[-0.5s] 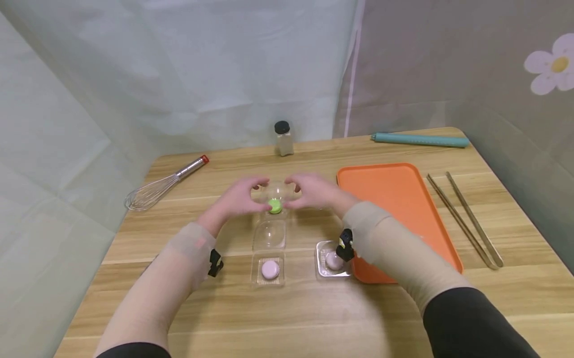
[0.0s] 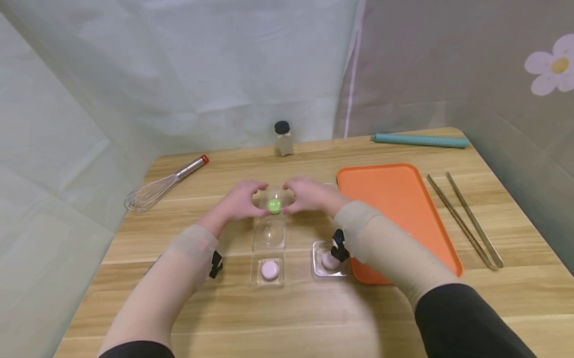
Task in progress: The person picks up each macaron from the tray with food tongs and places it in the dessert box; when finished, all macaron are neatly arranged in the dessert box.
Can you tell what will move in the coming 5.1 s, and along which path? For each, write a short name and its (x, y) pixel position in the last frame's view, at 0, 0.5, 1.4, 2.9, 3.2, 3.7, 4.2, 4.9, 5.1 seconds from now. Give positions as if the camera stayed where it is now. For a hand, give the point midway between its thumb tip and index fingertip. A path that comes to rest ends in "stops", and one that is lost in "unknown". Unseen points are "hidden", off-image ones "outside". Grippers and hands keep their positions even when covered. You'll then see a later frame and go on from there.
clear plastic dome lid: (269, 234) (269, 234) (269, 234) (269, 234) (269, 234) (269, 234) (277, 232) (281, 230) (283, 230)
left hand: (259, 199) (259, 202) (259, 202) (249, 220) (248, 226) (252, 226) (257, 224) (265, 224) (263, 227)
right hand: (272, 200) (275, 203) (298, 233) (287, 235) (281, 235) (279, 234) (279, 230) (280, 225) (282, 225)

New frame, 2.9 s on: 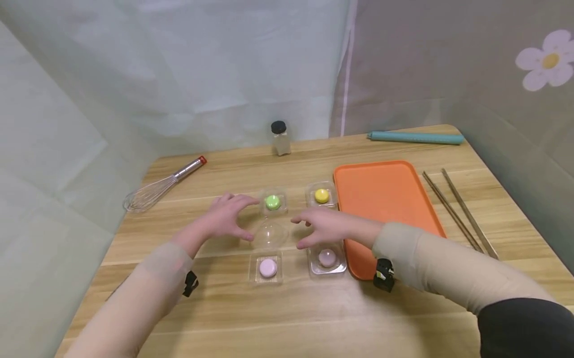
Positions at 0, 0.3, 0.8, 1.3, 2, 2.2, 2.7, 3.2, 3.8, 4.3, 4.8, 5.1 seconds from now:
clear plastic dome lid: (270, 235) (270, 235) (270, 235) (274, 231) (278, 228) (280, 228) (281, 226) (280, 221) (274, 214) (274, 214) (277, 221) (278, 222)
left hand: (246, 220) (245, 225) (249, 225) (255, 223) (262, 223) (261, 226) (264, 225) (266, 224) (257, 217) (260, 215) (268, 221) (269, 222)
right hand: (284, 233) (278, 233) (276, 232) (276, 229) (278, 224) (279, 224) (280, 221) (279, 220) (281, 210) (282, 213) (283, 214) (284, 217)

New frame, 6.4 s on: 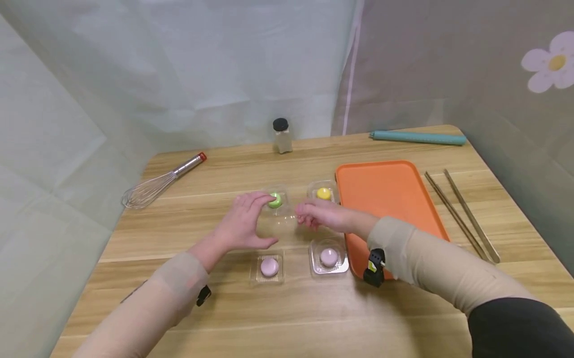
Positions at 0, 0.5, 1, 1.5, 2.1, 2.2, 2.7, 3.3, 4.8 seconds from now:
clear plastic dome lid: (282, 224) (284, 226) (276, 241) (269, 255) (266, 263) (266, 263) (269, 264) (273, 263) (272, 259)
left hand: (265, 221) (267, 227) (260, 240) (252, 252) (249, 263) (250, 264) (256, 266) (259, 268) (257, 257)
right hand: (285, 216) (283, 224) (274, 242) (268, 254) (265, 263) (265, 264) (270, 264) (271, 266) (288, 232)

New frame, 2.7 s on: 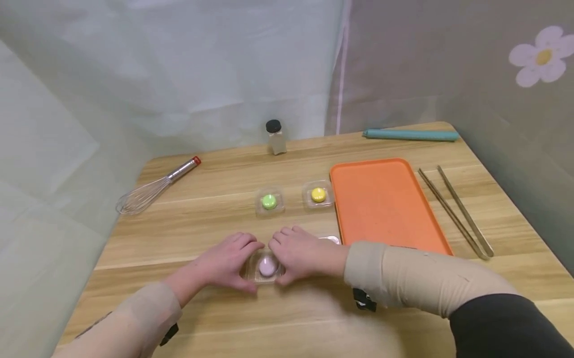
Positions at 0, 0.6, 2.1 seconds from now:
right hand: (265, 266) (266, 267) (282, 233)

